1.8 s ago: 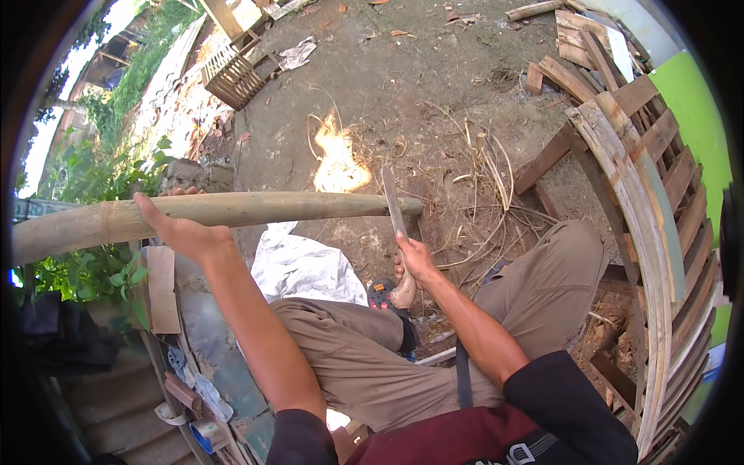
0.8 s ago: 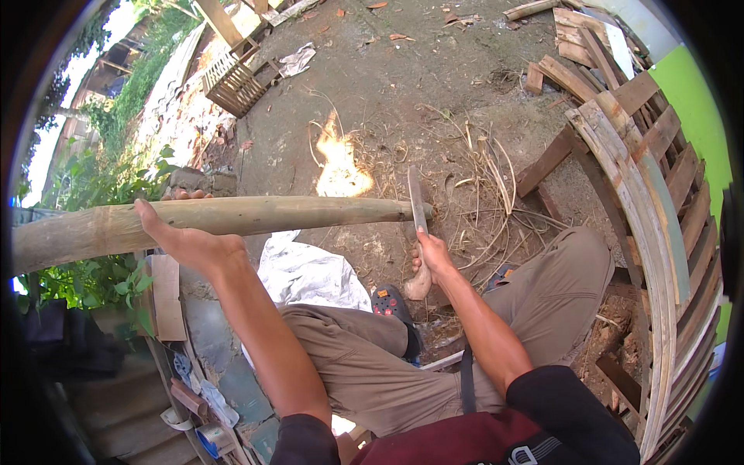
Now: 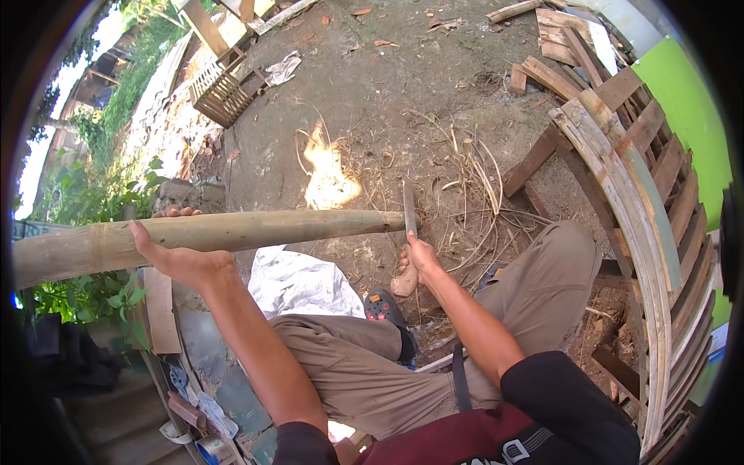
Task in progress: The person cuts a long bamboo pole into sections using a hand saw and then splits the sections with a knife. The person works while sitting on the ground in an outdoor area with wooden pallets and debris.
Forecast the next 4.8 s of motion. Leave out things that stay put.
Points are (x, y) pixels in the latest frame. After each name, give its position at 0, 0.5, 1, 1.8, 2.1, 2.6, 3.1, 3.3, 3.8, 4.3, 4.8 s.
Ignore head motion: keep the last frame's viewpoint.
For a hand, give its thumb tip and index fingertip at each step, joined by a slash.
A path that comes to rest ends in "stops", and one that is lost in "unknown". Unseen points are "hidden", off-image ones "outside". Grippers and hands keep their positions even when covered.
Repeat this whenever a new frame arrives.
long split bamboo pole: (209, 232) (202, 237) (206, 237) (210, 249) (211, 249) (194, 268) (170, 269) (162, 232) (236, 90) (269, 94) (463, 106)
large knife with wooden handle: (410, 230) (385, 240) (395, 238) (403, 242) (402, 240) (455, 235) (490, 215) (489, 223) (446, 232) (586, 201) (591, 334)
left hand: (133, 228)/(158, 218) (135, 230)/(151, 228) (139, 229)/(155, 227) (141, 241)/(154, 237) (142, 242)/(153, 242) (135, 276)/(152, 274) (126, 280)/(138, 270) (121, 229)/(141, 214) (297, 94)/(239, 124) (361, 140)/(325, 118) (510, 175)/(480, 145)
right hand: (400, 234)/(397, 249) (390, 242)/(389, 256) (399, 240)/(396, 254) (392, 243)/(388, 258) (389, 244)/(387, 258) (435, 216)/(437, 232) (461, 185)/(462, 198) (461, 185)/(466, 201) (430, 200)/(437, 212) (511, 195)/(515, 190) (541, 303)/(563, 286)

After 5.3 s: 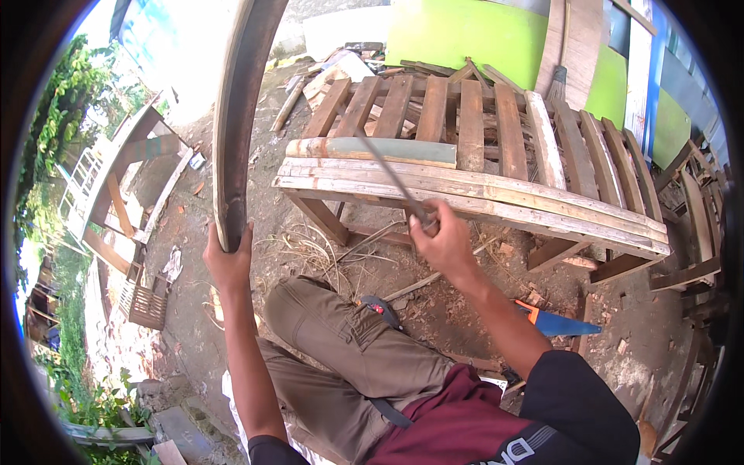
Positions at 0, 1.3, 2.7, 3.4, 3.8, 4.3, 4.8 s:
long split bamboo pole: (230, 203) (173, 270) (367, 234) (394, 226) (394, 226) (377, 230) (366, 236)
large knife with wooden handle: (405, 192) (311, 154) (417, 293) stops
short green bamboo piece: (372, 150) (263, 181) hidden hidden hidden hidden (288, 260)
hammer with wooden handle: hidden hidden (528, 377) (508, 385) (529, 370) (428, 292) (425, 319)
left hand: (250, 223)/(230, 217) (202, 276)/(181, 274) (360, 261)/(351, 231) (511, 325)/(509, 311) (458, 271)/(452, 264) (378, 248)/(358, 217) (363, 269)/(343, 233)
right hand: (414, 221)/(428, 204) (287, 179)/(313, 159) (429, 310)/(435, 301) (512, 368)/(532, 379) (521, 366)/(531, 372) (437, 309)/(438, 293) (438, 306)/(442, 292)

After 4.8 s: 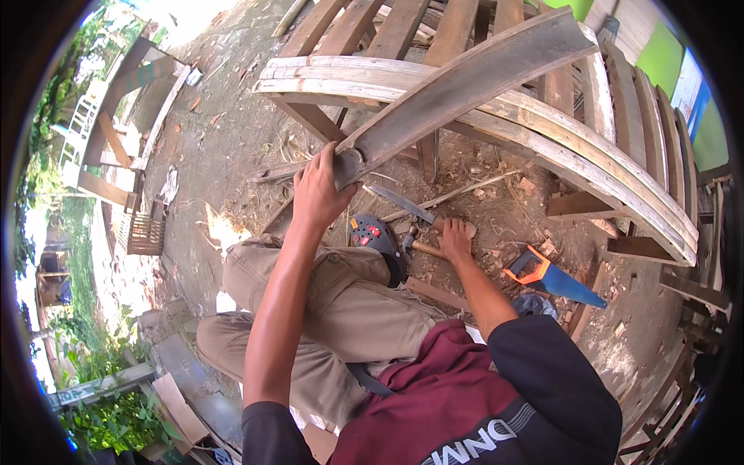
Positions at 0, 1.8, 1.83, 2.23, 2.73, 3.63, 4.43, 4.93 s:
long split bamboo pole: (360, 151) (95, 231) (87, 236) hidden hidden hidden hidden hidden
large knife with wooden handle: (418, 212) (70, 158) (56, 160) hidden hidden hidden hidden hidden
left hand: (355, 190)/(333, 146) (106, 259)/(106, 237) (91, 258)/(92, 239) unknown
right hand: (441, 235)/(448, 220) (68, 216)/(84, 193) (52, 221)/(67, 194) unknown

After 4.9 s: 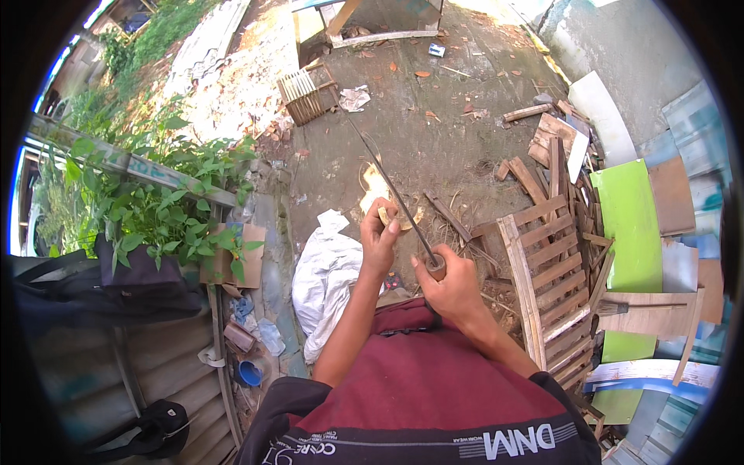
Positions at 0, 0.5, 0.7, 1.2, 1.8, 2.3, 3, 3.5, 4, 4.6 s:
long split bamboo pole: (396, 223) (386, 227) (385, 226) (390, 225) (389, 224) (388, 225) (398, 223) (398, 223) (398, 223) (389, 203)
large knife with wooden handle: (409, 217) (400, 220) (402, 220) (405, 216) (402, 210) (397, 213) (404, 192) (414, 217) (409, 204) (402, 183)
left hand: (397, 220)/(393, 216) (385, 221)/(382, 218) (387, 221)/(384, 218) (364, 217)/(387, 212) (397, 227)/(386, 217) (395, 225)/(383, 219) (314, 115)/(313, 93) (484, 139)/(500, 69) (325, 153)/(316, 109) (399, 208)/(387, 194)

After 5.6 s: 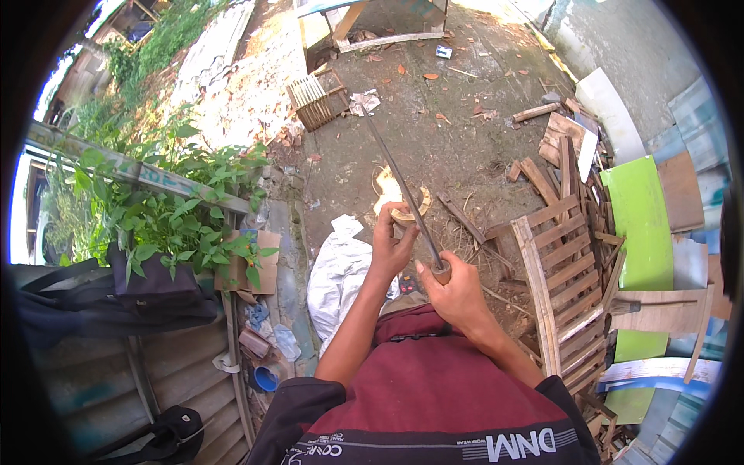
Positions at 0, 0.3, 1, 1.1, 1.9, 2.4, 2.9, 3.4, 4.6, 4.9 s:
long split bamboo pole: (410, 219) (410, 217) (415, 224) (412, 231) (412, 231) (412, 231) (412, 231) (425, 229) (397, 217) (404, 217)
large knife with wooden handle: (412, 203) (410, 202) (418, 210) (420, 211) (436, 247) (427, 248) (440, 244) (431, 215) (415, 199) (407, 199)
left hand: (418, 224)/(407, 211) (420, 224)/(409, 210) (406, 227)/(397, 207) (377, 208)/(368, 188) (497, 104)/(495, 57) (456, 150)/(462, 110) (459, 143)/(466, 99) (417, 234)/(415, 217) (375, 203)/(388, 195) (402, 218)/(399, 210)
right hand: (421, 268)/(433, 261) (421, 268)/(434, 261) (427, 270)/(440, 264) (428, 270)/(442, 265) (426, 276)/(441, 277) (427, 285)/(438, 284) (434, 277)/(444, 278) (428, 275)/(438, 277) (419, 266)/(432, 266) (413, 268)/(425, 269)

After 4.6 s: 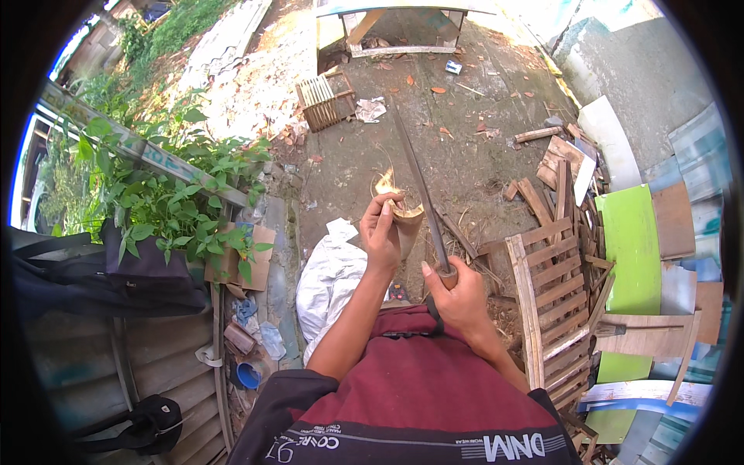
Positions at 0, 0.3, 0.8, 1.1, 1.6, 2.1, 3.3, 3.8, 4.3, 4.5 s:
long split bamboo pole: (407, 221) (414, 222) (417, 226) (416, 229) (417, 230) (408, 231) (412, 235) stops
large knife with wooden handle: (427, 206) (419, 205) (419, 211) (419, 215) (420, 220) (423, 238) (444, 209) (427, 217) (427, 217) (432, 234)
left hand: (387, 206)/(399, 199) (412, 223)/(410, 215) (416, 228)/(413, 222) (414, 230)/(412, 223) (410, 231)/(411, 225) (473, 159)/(469, 105) (378, 197)/(402, 223) (384, 186)/(399, 220) (375, 162)/(383, 145) (479, 175)/(483, 116)
right hand: (426, 270)/(436, 272) (420, 271)/(430, 274) (420, 276)/(432, 276) (420, 279)/(433, 277) (421, 280)/(434, 277) (421, 278)/(434, 274) (440, 280)/(446, 280) (440, 278)/(451, 281) stops

